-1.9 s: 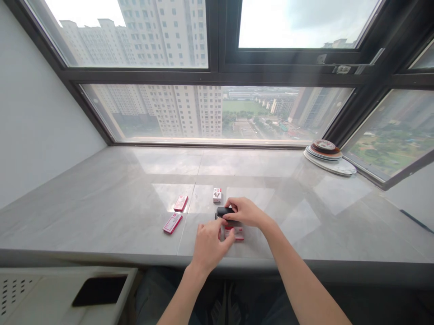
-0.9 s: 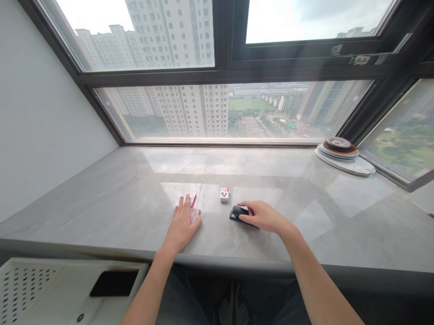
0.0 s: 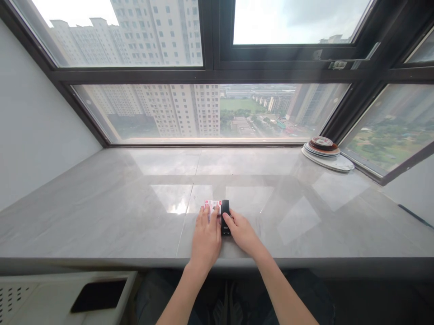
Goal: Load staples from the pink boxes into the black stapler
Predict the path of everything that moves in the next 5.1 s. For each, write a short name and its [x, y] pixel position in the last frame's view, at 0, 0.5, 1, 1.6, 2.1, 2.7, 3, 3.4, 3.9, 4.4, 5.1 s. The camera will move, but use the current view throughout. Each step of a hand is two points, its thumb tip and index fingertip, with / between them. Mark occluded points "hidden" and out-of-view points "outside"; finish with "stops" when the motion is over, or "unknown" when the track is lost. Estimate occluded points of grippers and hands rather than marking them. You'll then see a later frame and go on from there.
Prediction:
black stapler: [225, 218] [181, 212] [178, 213] [179, 213] [179, 213] [179, 213] [179, 213] [179, 213] [179, 213] [189, 209] [225, 213]
pink staple box: [207, 206] [166, 203] [166, 202] [165, 206] stops
small white printed box: [215, 206] [173, 202] stops
left hand: [219, 222]/[220, 206] [171, 216]/[176, 203] [165, 215]/[171, 202] [224, 227]/[225, 210] [227, 223]/[227, 206] [228, 224]/[227, 207] [228, 224]/[227, 208] [221, 231]/[225, 216] [222, 230]/[225, 215] [220, 243]/[226, 237] [216, 232]/[221, 217]
right hand: [225, 214]/[221, 214] [178, 215]/[179, 214] [187, 212]/[190, 202] [235, 224]/[238, 206] unknown

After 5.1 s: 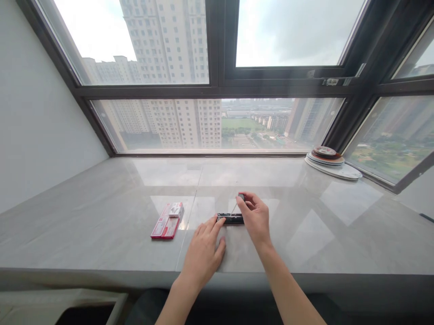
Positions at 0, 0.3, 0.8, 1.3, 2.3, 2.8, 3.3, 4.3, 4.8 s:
black stapler: [231, 218] [243, 217] [242, 218] [242, 218] [242, 218] [242, 218] [242, 218] [243, 223] [245, 224]
pink staple box: [170, 228] [170, 228] [181, 235] [235, 243] [234, 242] [247, 242] [237, 243] stops
left hand: [222, 238]/[227, 221] [223, 237]/[226, 223] [181, 244]/[182, 232] [232, 251]/[234, 228] [230, 250]/[233, 229] [231, 239]/[231, 230] [219, 227]/[215, 220] [222, 235]/[221, 227] [223, 234]/[222, 226]
right hand: [240, 200]/[239, 196] [274, 207]/[266, 206] [262, 232]/[263, 226] [243, 236]/[249, 247] [238, 241]/[238, 244] [255, 246]/[252, 233] [235, 246]/[233, 240] [233, 227]/[233, 231] [272, 213]/[267, 208]

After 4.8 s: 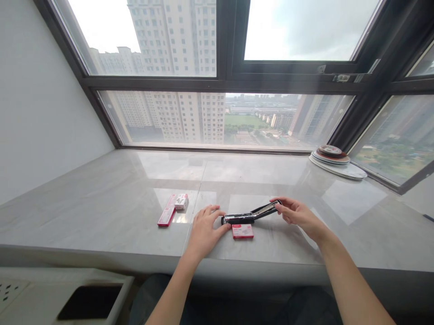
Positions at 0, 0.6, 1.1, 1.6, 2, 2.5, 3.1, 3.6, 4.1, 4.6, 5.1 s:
black stapler: [250, 216] [234, 215] [263, 213] [247, 219] stops
pink staple box: [166, 216] [166, 216] [166, 216] [166, 216] [167, 216] [215, 229] [238, 226] [236, 225] [238, 228] [239, 232] [237, 232]
pink staple box: [172, 201] [172, 201] [172, 201] [172, 201] [172, 201] [172, 201] [172, 201] [168, 223] [240, 222] stops
small white printed box: [181, 201] [181, 201] [181, 201] [181, 201] [181, 201] [181, 201] [181, 201] [181, 201] [181, 201] [183, 201] [236, 206]
left hand: [228, 224]/[227, 217] [227, 225]/[226, 215] [232, 242]/[257, 232] [241, 238]/[240, 203] [175, 215]/[162, 205] [222, 239]/[213, 222] [234, 220]/[232, 202] [176, 229]/[175, 213] [253, 238]/[245, 215] [187, 194]/[181, 195] [236, 202]/[237, 208]
right hand: [277, 205]/[272, 202] [231, 219]/[234, 217] [262, 213]/[260, 212] [251, 219]/[248, 214] [256, 216]/[253, 212] [248, 221]/[249, 216] [247, 221]/[248, 216] [247, 221]/[248, 218] [252, 219]/[248, 216] [240, 239]/[250, 211] [237, 241]/[245, 215]

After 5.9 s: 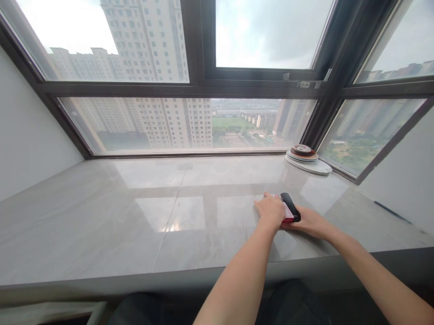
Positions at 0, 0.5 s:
pink staple box: [288, 221] [276, 221]
pink staple box: [288, 218] [278, 215]
left hand: [279, 195]/[272, 198] [241, 197]/[235, 193]

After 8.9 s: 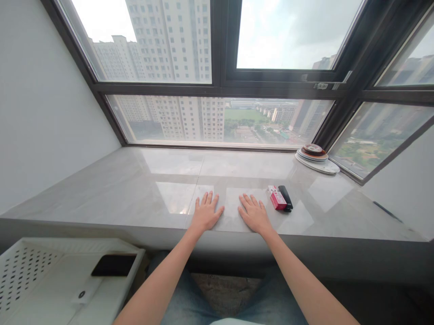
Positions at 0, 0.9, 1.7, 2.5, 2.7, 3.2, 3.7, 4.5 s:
black stapler: [285, 198] [285, 198] [283, 196] [254, 198] [258, 202] [257, 201] [258, 201] [251, 197]
pink staple box: [277, 204] [277, 204] [277, 204] [234, 202] [223, 201] [224, 203] [224, 203] [232, 211]
pink staple box: [278, 201] [278, 201] [278, 201] [234, 199] [223, 199] [212, 192] stops
pink staple box: [279, 198] [279, 198] [279, 198] [226, 194] [221, 196] [205, 190] [188, 205] [192, 203]
small white printed box: [271, 190] [271, 190] [271, 190] [230, 187] stops
left hand: [223, 208]/[219, 195] [221, 203]/[219, 193] [220, 198]/[219, 189] [237, 199]/[227, 188] [226, 199]/[220, 192] [209, 190]/[205, 189] [211, 198]/[211, 199] [231, 215]/[231, 205]
right hand: [241, 209]/[241, 197] [246, 208]/[242, 201] [285, 188]/[284, 195] [252, 195]/[253, 194] [258, 198]/[258, 198] [258, 198]/[257, 197] [256, 200]/[259, 194] [254, 199]/[252, 193]

